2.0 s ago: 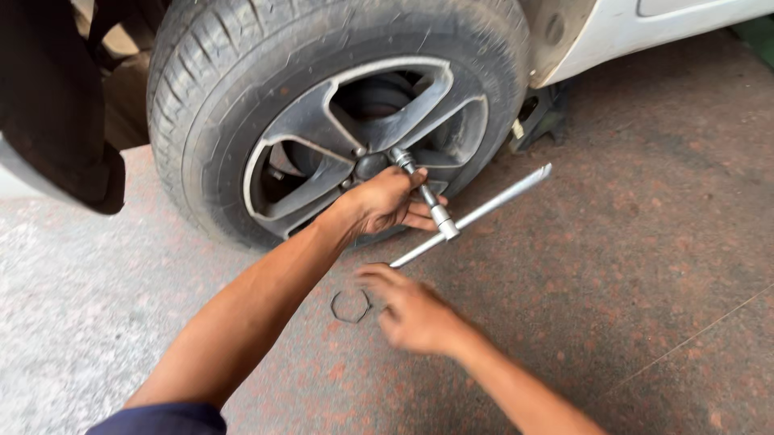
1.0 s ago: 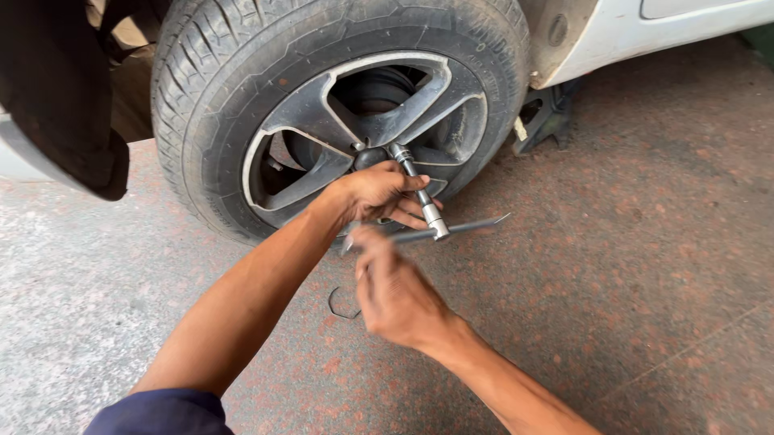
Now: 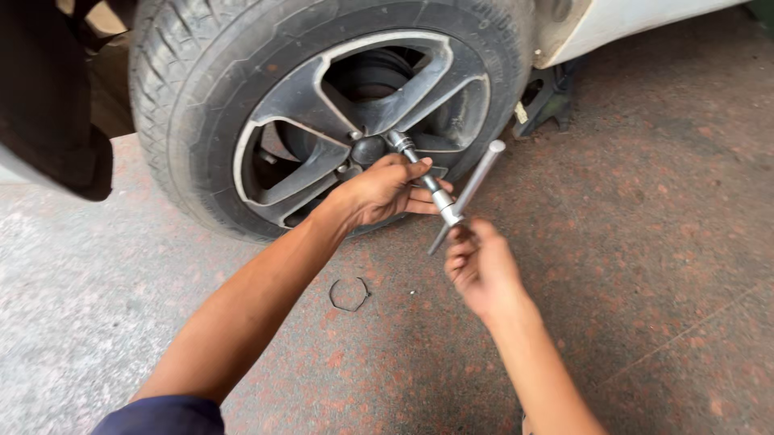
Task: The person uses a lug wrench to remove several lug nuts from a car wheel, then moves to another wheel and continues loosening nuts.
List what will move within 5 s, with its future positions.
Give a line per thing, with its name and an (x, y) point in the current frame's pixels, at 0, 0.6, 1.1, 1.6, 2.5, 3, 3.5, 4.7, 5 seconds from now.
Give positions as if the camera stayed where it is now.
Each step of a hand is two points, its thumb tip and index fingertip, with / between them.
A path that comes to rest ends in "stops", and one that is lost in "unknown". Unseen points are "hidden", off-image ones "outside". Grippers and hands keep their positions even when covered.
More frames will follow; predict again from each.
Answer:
T-handle lug wrench: (447, 210) (468, 217) (464, 232) (467, 234) (439, 219) (424, 265) (371, 356) (400, 230) (396, 230)
silver lug nut: hidden hidden outside hidden hidden hidden hidden (415, 296) (415, 296)
left hand: (429, 157)/(431, 169) (455, 156)/(458, 176) (450, 178)/(464, 204) (463, 181)/(473, 215) (422, 160)/(428, 173) (419, 203)/(426, 215) (392, 304)/(391, 314) (377, 168)/(390, 185) (389, 192)/(383, 200)
right hand: (475, 220)/(463, 229) (361, 283)/(359, 276) (572, 217)/(584, 185) (469, 277)/(454, 267) (545, 182)/(541, 157) (487, 179)/(480, 170) (406, 263)/(418, 263) (446, 201)/(449, 186) (441, 196)/(446, 186)

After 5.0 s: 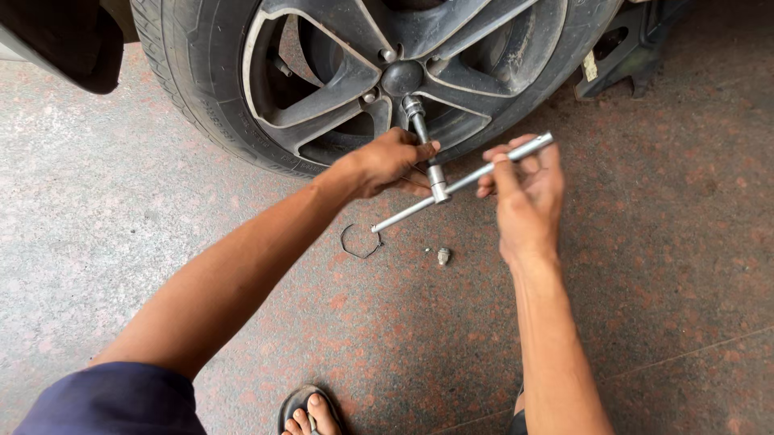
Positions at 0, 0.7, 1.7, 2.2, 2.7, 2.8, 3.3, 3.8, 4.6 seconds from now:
T-handle lug wrench: (438, 185) (435, 190) (449, 200) (442, 197) (442, 195) (446, 186) stops
left hand: (436, 141)/(426, 150) (416, 113)/(437, 142) (445, 139)/(447, 160) (438, 138)/(438, 150) (440, 147)/(438, 156) (446, 139)/(443, 146) (447, 136)/(444, 148) (444, 140)/(435, 140) (444, 144)/(440, 151)
right hand: (501, 151)/(509, 140) (367, 122)/(368, 141) (311, 241)/(307, 216) (489, 225)/(476, 215) (356, 257)/(354, 223) (402, 241)/(402, 212) (365, 248)/(353, 207) (379, 222)/(367, 200) (357, 248)/(353, 212)

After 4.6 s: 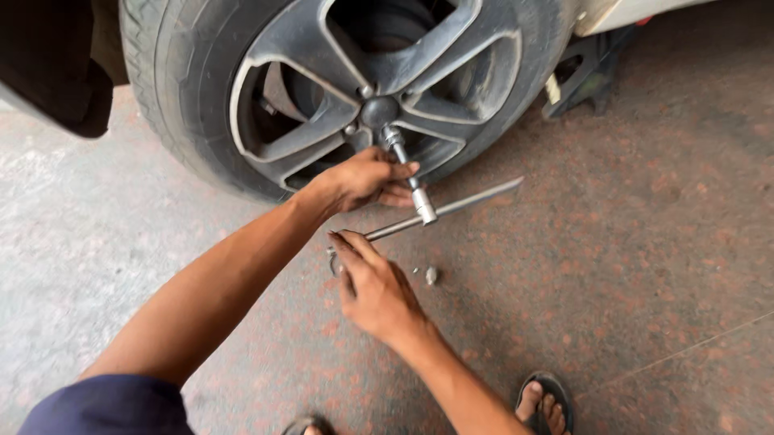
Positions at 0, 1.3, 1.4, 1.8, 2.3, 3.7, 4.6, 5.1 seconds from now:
T-handle lug wrench: (423, 207) (418, 201) (416, 203) (422, 215) (421, 212) (425, 206) (409, 220) (413, 212)
left hand: (416, 164)/(413, 171) (409, 156)/(412, 163) (407, 157)/(413, 162) (416, 171)/(421, 187) (414, 171)/(411, 181) (414, 161)/(414, 169) (405, 156)/(409, 171) (405, 149)/(410, 167)
right hand: (341, 266)/(336, 232) (358, 246)/(344, 245) (409, 236)/(383, 230) (361, 255)/(349, 248) (451, 227)/(436, 214) (455, 209)/(434, 208) (324, 310)/(322, 274) (369, 244)/(335, 239)

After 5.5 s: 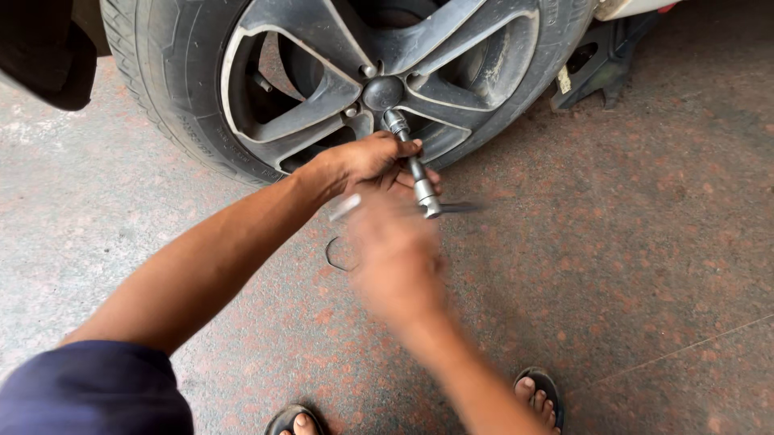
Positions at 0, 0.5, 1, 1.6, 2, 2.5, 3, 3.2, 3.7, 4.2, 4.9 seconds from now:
T-handle lug wrench: (427, 198) (425, 197) (429, 202) (429, 207) (433, 243) (362, 238) (357, 247) (358, 235) (365, 210) (368, 186) (389, 170)
silver lug nut: hidden hidden hidden hidden (412, 109) (414, 103) (399, 92) (397, 95) (427, 169) (457, 188) (506, 221)
left hand: (419, 138)/(414, 154) (418, 133)/(423, 149) (423, 141)/(422, 152) (423, 153)/(430, 172) (435, 195)/(430, 201) (368, 173)/(359, 196) (360, 197)/(351, 214) (360, 187)/(349, 204) (359, 151)/(361, 175) (367, 116)/(372, 147) (378, 99)/(386, 132)
right hand: (368, 232)/(364, 216) (498, 194)/(498, 193) (376, 259)/(365, 222) (361, 281)/(338, 212) (507, 146)/(489, 139) (410, 105)/(409, 109) (394, 97)/(400, 98) (395, 102)/(397, 103) (418, 169)/(426, 170) (435, 193)/(428, 167) (479, 135)/(465, 144)

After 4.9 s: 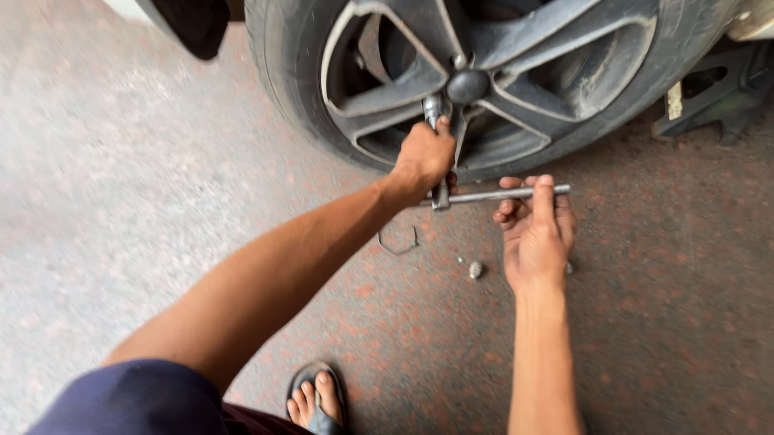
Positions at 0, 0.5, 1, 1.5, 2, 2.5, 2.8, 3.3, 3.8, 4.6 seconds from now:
T-handle lug wrench: (440, 193) (425, 196) (428, 198) (418, 176) (409, 195) (422, 194) (435, 194) (431, 207) (433, 205) (424, 215)
left hand: (446, 115)/(446, 151) (425, 116)/(430, 157) (359, 143)/(356, 169) (493, 167)/(487, 151) (326, 241)/(339, 244) (425, 129)/(416, 139) (438, 137)/(437, 149) (433, 134)/(437, 149) (427, 133)/(434, 151) (434, 152)/(431, 170)
right hand: (549, 179)/(530, 185) (525, 146)/(507, 153) (344, 230)/(333, 188) (394, 222)/(388, 214) (341, 237)/(324, 183) (399, 221)/(348, 206) (432, 205)/(363, 199) (287, 307)/(285, 271) (362, 228)/(360, 238) (331, 280)/(324, 219)

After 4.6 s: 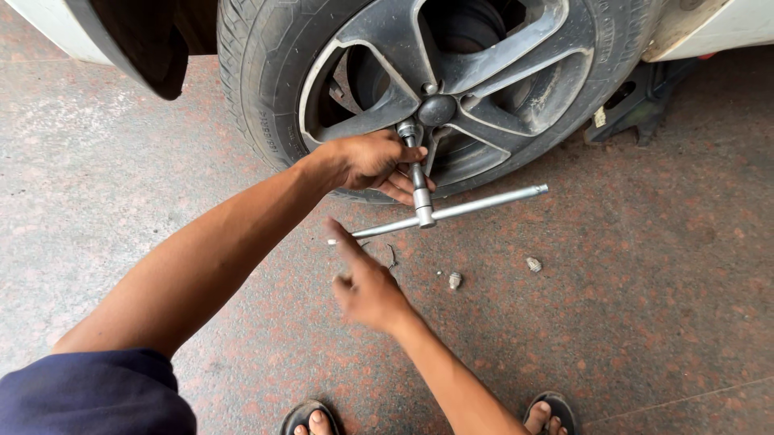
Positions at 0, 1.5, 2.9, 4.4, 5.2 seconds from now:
left hand: (426, 151)/(423, 168) (421, 145)/(420, 155) (415, 139)/(418, 158) (425, 145)/(422, 161) (419, 146)/(420, 162)
right hand: (341, 278)/(330, 220) (441, 217)/(414, 199) (391, 254)/(387, 241) (404, 206)/(431, 172) (417, 216)/(445, 186)

